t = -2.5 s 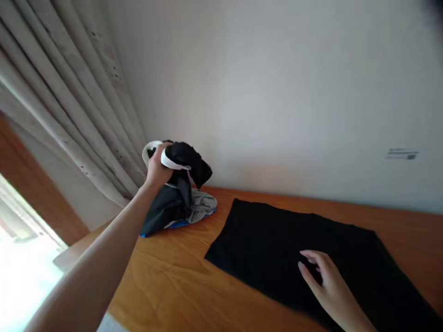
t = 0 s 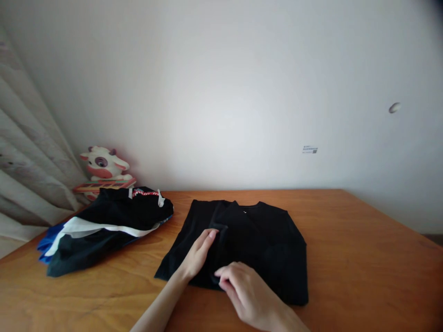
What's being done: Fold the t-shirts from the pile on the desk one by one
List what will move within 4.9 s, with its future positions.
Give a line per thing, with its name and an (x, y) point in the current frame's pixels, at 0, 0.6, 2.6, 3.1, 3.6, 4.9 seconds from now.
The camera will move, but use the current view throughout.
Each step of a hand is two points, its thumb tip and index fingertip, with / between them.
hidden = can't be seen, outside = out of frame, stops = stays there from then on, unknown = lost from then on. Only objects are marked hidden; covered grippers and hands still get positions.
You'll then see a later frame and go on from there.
black t-shirt with chest logo: (242, 247) (211, 239) (251, 238) (243, 262) (211, 241) (107, 220)
left hand: (214, 232)/(219, 234) (162, 217)/(171, 215) (206, 254)/(205, 237) (238, 283)/(224, 229) (197, 237)/(190, 211) (135, 232)/(141, 206)
right hand: (227, 281)/(221, 285) (253, 254)/(258, 227) (267, 248)/(269, 233) unknown

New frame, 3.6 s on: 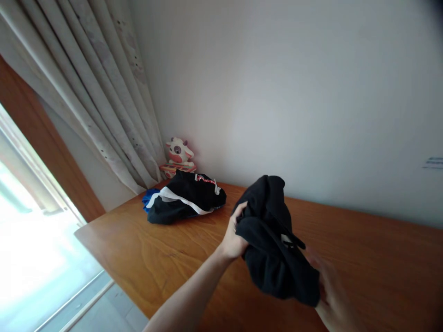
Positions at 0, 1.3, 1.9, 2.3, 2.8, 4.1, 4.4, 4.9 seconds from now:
black t-shirt with chest logo: (273, 240) (185, 192) (191, 192) stops
left hand: (266, 231)/(256, 204) (203, 208)/(208, 188) (267, 251)/(270, 241) (266, 251)/(268, 240) (266, 253)/(268, 241) (245, 224)/(246, 215) (210, 193)/(198, 180) (194, 193)/(189, 190)
right hand: (302, 272)/(303, 248) (309, 267)/(309, 256) (313, 272)/(313, 253) (311, 273)/(311, 259) stops

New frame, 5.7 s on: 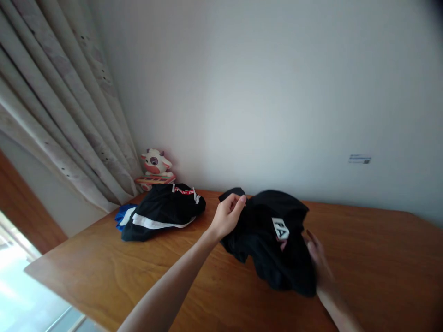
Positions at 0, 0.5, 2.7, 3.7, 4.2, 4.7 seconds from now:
black t-shirt with chest logo: (271, 235) (270, 248) (252, 241) (246, 233) (247, 233) (250, 234)
left hand: (244, 196)/(242, 206) (240, 268)/(240, 236) (207, 213)/(212, 216) (225, 224)/(229, 226) (231, 234)/(230, 231) (233, 238)/(223, 227)
right hand: (306, 242)/(302, 231) (285, 249)/(294, 235) (306, 231)/(312, 237) (301, 241)/(298, 240) (310, 233)/(310, 235) (269, 254)/(281, 229)

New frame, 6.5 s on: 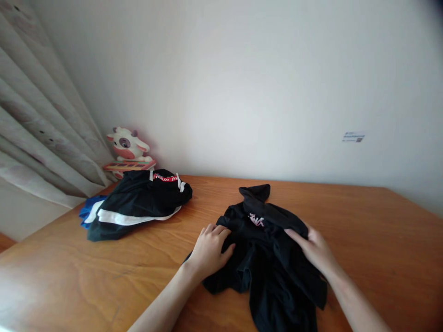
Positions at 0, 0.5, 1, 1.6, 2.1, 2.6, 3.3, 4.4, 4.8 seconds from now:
black t-shirt with chest logo: (267, 254) (269, 259) (268, 265) (254, 261) (257, 257) (259, 264) (255, 268) (259, 257) (254, 261)
left hand: (234, 245)/(234, 235) (229, 228)/(228, 219) (230, 233)/(231, 232) (189, 204)/(191, 202) (185, 200)/(187, 194) (190, 215)/(192, 204) (211, 248)/(212, 220) (214, 218)/(212, 215) (211, 226)/(215, 217)

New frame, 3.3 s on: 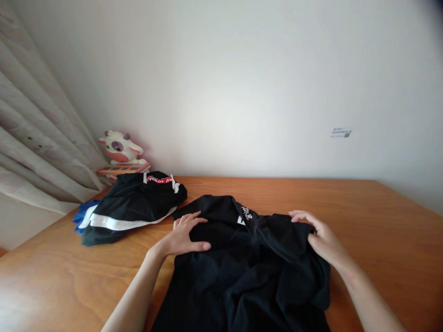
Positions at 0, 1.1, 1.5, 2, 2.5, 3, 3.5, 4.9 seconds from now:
black t-shirt with chest logo: (248, 263) (252, 252) (248, 256) (247, 262) (248, 253) (249, 259) (247, 260) (252, 253)
left hand: (205, 246)/(206, 219) (207, 217)/(206, 214) (205, 225)/(209, 216) (207, 216)/(206, 210) (192, 209)/(197, 209) (205, 235)/(219, 210) (177, 210)/(174, 212) (183, 201)/(184, 193)
right hand: (302, 231)/(292, 223) (313, 224)/(299, 216) (272, 239)/(267, 224) (288, 245)/(312, 263) (286, 225)/(285, 226) (293, 226)/(286, 222) (278, 245)/(275, 219) (344, 219)/(330, 210)

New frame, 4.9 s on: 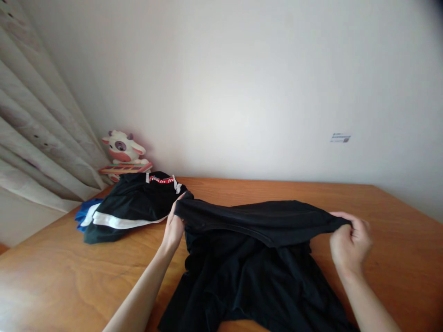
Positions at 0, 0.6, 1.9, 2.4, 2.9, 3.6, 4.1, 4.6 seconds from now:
black t-shirt with chest logo: (253, 254) (254, 252) (256, 252) (265, 263) (266, 274) (254, 254) (255, 255) (261, 235)
left hand: (186, 201)/(186, 193) (190, 204)/(194, 193) (179, 213)/(184, 200) (174, 245)/(186, 241) (174, 270)/(189, 255) (222, 216)/(220, 206) (217, 274)/(216, 247) (193, 243)/(203, 241)
right hand: (343, 222)/(330, 214) (319, 209)/(313, 205) (340, 225)/(337, 210) unknown

